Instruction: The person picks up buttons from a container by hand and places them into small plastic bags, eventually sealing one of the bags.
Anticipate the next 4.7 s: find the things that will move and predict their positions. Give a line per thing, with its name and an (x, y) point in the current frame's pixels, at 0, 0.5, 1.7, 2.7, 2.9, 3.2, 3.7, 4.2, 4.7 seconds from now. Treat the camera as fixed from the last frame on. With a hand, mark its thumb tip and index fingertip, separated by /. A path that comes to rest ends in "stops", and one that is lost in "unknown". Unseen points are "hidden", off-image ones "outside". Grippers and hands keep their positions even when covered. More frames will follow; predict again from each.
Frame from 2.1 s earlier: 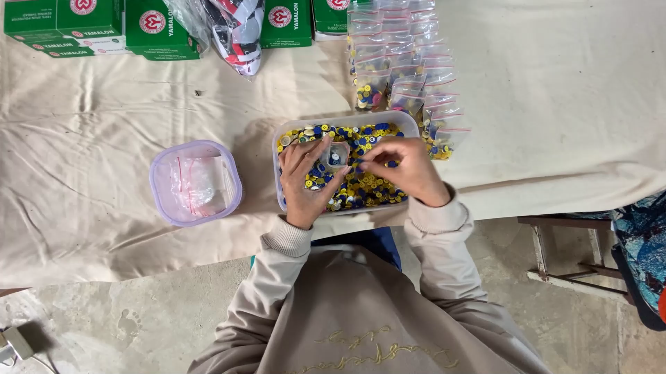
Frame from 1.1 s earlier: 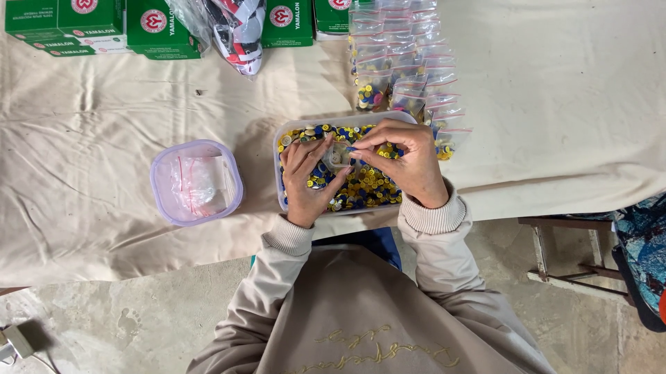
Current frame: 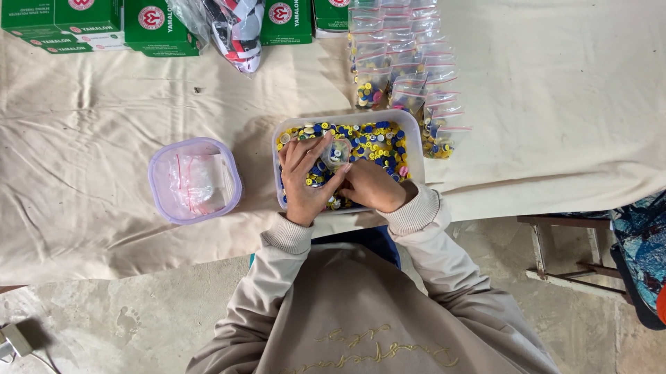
small clear zip bag: (336, 153) (336, 154) (346, 137) (369, 89) (370, 90) stops
left hand: (347, 162)/(330, 134) (345, 163)/(328, 134) (360, 138)/(362, 125) (353, 82)/(352, 77) (351, 96)/(351, 91) (361, 99)/(353, 89) (323, 79)/(313, 82) (184, 178)/(165, 179) (210, 171)/(198, 173)
right hand: (339, 192)/(348, 189) (363, 153)/(360, 150) (353, 134)/(350, 118) (372, 68)/(371, 65) (377, 78)/(378, 78) (391, 74)/(393, 86) (375, 86)/(382, 72) (365, 184)/(365, 175) (345, 200)/(343, 192)

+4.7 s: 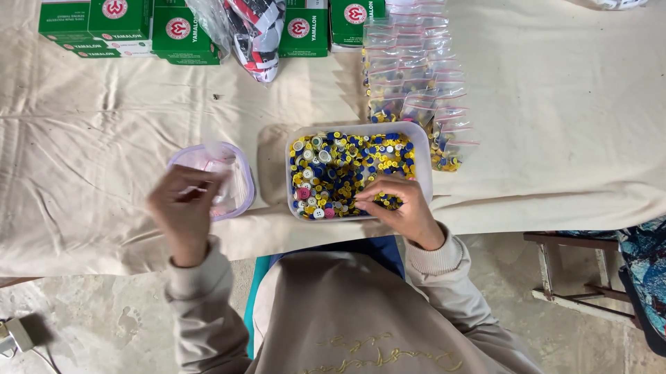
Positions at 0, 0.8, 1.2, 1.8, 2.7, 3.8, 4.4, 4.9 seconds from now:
small clear zip bag: (216, 166) (331, 178) (329, 167) (347, 180) (353, 175) stops
left hand: (227, 171)/(216, 173) (346, 185)/(338, 192) (341, 186)/(341, 196) (312, 176)/(312, 162) (365, 182)/(361, 166) (364, 183)/(351, 153) stops
right hand: (356, 205)/(354, 197) (355, 188)/(351, 185) (345, 180)/(343, 176) (360, 185)/(363, 178) (358, 179)/(365, 171) (387, 170)/(386, 160) (362, 170)/(369, 163) (362, 170)/(365, 149)

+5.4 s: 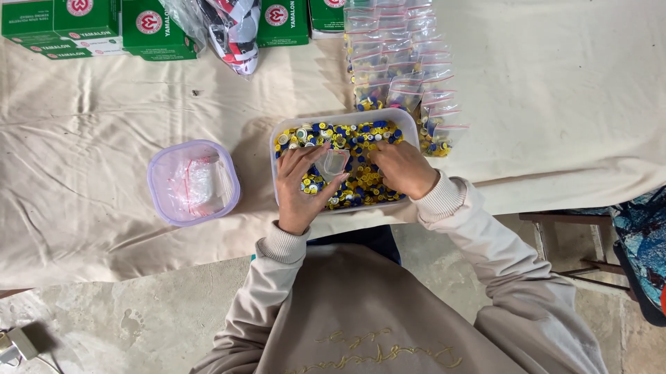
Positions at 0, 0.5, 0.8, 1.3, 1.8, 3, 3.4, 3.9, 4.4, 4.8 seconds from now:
pinch of small buttons: hidden hidden (368, 167) (351, 163) (346, 159) hidden hidden hidden hidden hidden
right hand: (385, 175)/(376, 164) (379, 179)/(377, 177) (372, 167)/(370, 163) (356, 163)/(353, 157) (346, 164)/(345, 158) (364, 175)/(363, 176) (359, 166)/(356, 160) (354, 165)/(351, 149) (359, 160)/(357, 154) (355, 187)/(352, 178)

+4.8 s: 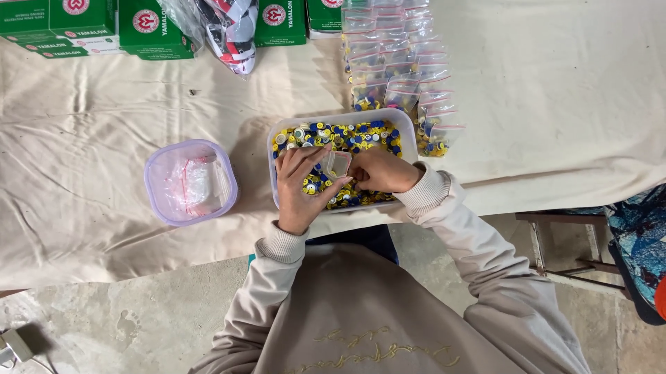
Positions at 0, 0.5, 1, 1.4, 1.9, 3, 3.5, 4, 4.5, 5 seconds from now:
right hand: (353, 187)/(350, 177) (369, 167)/(367, 161) (361, 169)/(358, 162) (360, 158)/(355, 147) (366, 175)/(363, 166) (345, 164)/(344, 158) (369, 169)/(365, 165) (364, 182)/(364, 181) (361, 162)/(356, 154) (353, 165)/(354, 163)

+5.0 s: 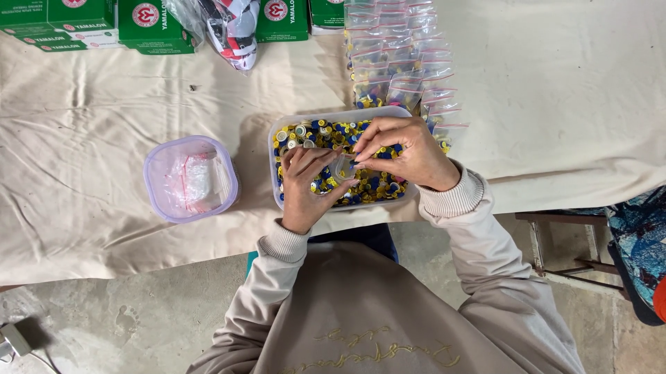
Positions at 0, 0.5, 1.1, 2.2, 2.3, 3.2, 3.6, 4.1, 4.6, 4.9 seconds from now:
pinch of blue and white buttons: hidden hidden hidden hidden hidden hidden (373, 186) (366, 162) (360, 166) (358, 161)
right hand: (355, 163)/(356, 160) (359, 164)/(353, 155) (355, 185)/(350, 173) (356, 162)/(355, 152) (356, 161)/(355, 151) (396, 176)/(392, 174) (375, 187)/(374, 184) (366, 167)/(364, 157) (362, 169)/(358, 162) (362, 162)/(359, 156)

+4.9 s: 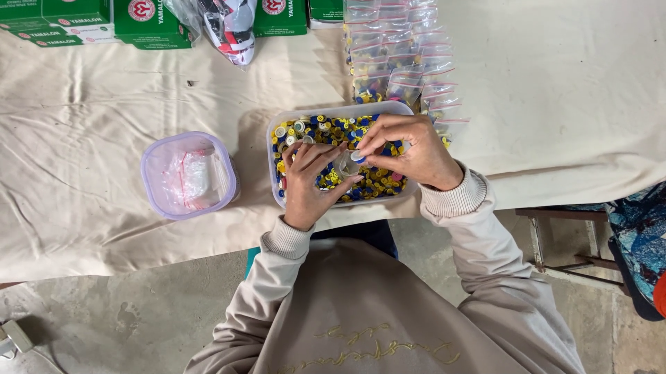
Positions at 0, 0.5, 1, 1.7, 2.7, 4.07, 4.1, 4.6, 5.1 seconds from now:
pinch of blue and yellow buttons: hidden hidden hidden (371, 152) (355, 159) hidden hidden hidden hidden
right hand: (361, 159)/(358, 152) (363, 157)/(354, 141) (368, 177)/(363, 168) (375, 154)/(373, 147) (358, 160)/(354, 155) (364, 188)/(365, 183) (364, 187)/(365, 184) (375, 165)/(370, 159) (363, 162)/(360, 152)

